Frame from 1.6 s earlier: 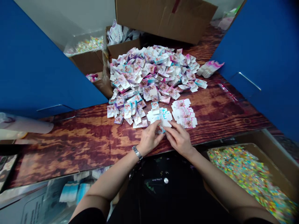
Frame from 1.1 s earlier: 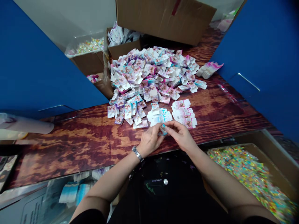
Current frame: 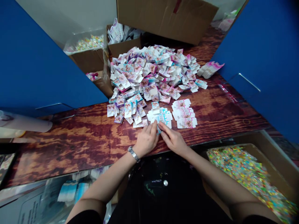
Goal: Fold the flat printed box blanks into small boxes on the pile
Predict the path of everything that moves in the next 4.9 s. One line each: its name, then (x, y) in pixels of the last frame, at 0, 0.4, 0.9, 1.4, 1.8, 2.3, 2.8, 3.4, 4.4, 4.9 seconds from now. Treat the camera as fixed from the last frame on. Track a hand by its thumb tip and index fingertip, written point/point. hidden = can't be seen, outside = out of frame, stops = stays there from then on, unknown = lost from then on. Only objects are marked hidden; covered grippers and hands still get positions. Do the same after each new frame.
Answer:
small blue and white printed box: (158, 128) (150, 115) (149, 111) stops
small blue and white printed box: hidden (164, 122) (162, 124) (165, 127) (162, 128) (160, 128) (150, 120) (141, 110) stops
left hand: (156, 131)/(155, 117) (160, 132)/(162, 120) (160, 131)/(159, 121) (162, 134)/(164, 127) (161, 134)/(161, 121) (160, 135)/(161, 122) (154, 123)/(148, 107) (161, 134)/(161, 125) (162, 135)/(159, 122) (162, 134)/(160, 119)
right hand: (163, 133)/(160, 121) (165, 127)/(167, 124) (169, 127)/(168, 121) (169, 127)/(166, 122) (165, 128)/(162, 125) (164, 136)/(159, 126) (166, 127)/(167, 119) (166, 127)/(164, 124) (164, 128)/(162, 124) (165, 134)/(160, 124)

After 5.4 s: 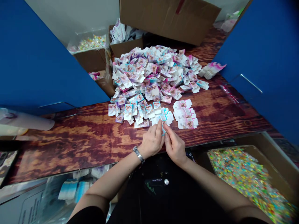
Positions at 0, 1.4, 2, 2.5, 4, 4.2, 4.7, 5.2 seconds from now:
small blue and white printed box: (163, 129) (135, 107) stops
small blue and white printed box: hidden (161, 124) (163, 127) (162, 129) (129, 115) stops
right hand: (167, 136)/(164, 124) (169, 130)/(167, 124) (167, 126)/(165, 123) (167, 130)/(161, 125) (168, 129)/(166, 124) (167, 133)/(163, 129) (165, 127)/(164, 125) (166, 133)/(161, 124)

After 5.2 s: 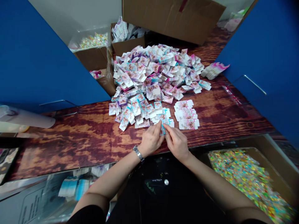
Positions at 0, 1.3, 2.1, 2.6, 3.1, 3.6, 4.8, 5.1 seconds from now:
small blue and white printed box: (163, 129) (135, 109) stops
small blue and white printed box: hidden (165, 133) (166, 133) (165, 132) (167, 132) (164, 128) (160, 130) (140, 100)
left hand: (163, 134)/(163, 120) (162, 136)/(164, 126) (164, 138)/(166, 126) (164, 139)/(164, 126) (165, 139)/(166, 127) (163, 135)/(161, 124) (160, 133)/(160, 118) (153, 119)/(145, 101)
right hand: (167, 133)/(162, 125) (166, 131)/(166, 123) (168, 130)/(168, 130) (168, 130)/(166, 126) (169, 133)/(165, 128) (168, 135)/(164, 129) (165, 136)/(160, 127) (167, 133)/(168, 126)

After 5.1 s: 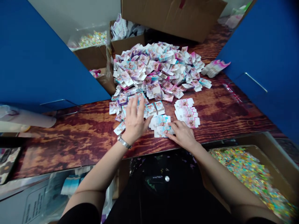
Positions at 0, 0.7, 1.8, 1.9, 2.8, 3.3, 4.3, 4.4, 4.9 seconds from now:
small blue and white printed box: (162, 131) (164, 127) (163, 128) (163, 127) (162, 128) (149, 110) (146, 112) stops
left hand: (154, 118)/(145, 100) (163, 134)/(160, 124) (164, 134)/(163, 120) (164, 134)/(162, 118) (162, 134)/(162, 119) (156, 121)/(152, 104) (162, 133)/(162, 122) stops
right hand: (167, 132)/(168, 124) (170, 131)/(169, 124) (168, 130)/(163, 125) (169, 131)/(162, 124) (165, 135)/(161, 125) (164, 127)/(167, 119) (165, 127)/(166, 122) stops

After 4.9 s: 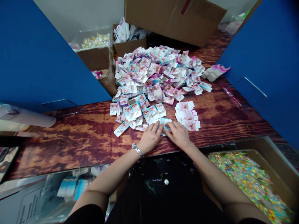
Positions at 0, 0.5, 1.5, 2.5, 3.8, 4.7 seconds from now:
left hand: (162, 135)/(163, 125) (161, 130)/(158, 118) (166, 137)/(167, 127) (165, 136)/(165, 123) (165, 136)/(164, 127) (164, 135)/(162, 119)
right hand: (165, 130)/(167, 126) (163, 131)/(162, 120) (169, 134)/(169, 129) (169, 131)/(168, 127) (167, 129)/(166, 126) (166, 135)/(167, 122)

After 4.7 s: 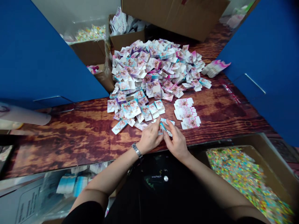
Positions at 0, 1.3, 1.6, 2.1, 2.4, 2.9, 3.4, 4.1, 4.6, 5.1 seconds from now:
small blue and white printed box: (163, 126) (139, 96) stops
small blue and white printed box: hidden (166, 128) (165, 128) (164, 126) (163, 128) (162, 129) (164, 127) (163, 127) (160, 124) (160, 123)
left hand: (163, 133)/(160, 116) (161, 132)/(164, 122) (161, 135)/(162, 125) (163, 133)/(163, 120) (164, 133)/(162, 122) (162, 133)/(162, 125) (162, 134)/(163, 123) (162, 132)/(162, 116) (161, 130)/(159, 113) (160, 130)/(159, 113)
right hand: (165, 133)/(166, 120) (168, 127)/(170, 127) (167, 127)/(168, 126) (168, 133)/(163, 127) (168, 130)/(164, 124) (167, 131)/(164, 125) (167, 127)/(166, 126) (166, 132)/(161, 123) (166, 129)/(166, 116) (163, 130)/(160, 118)

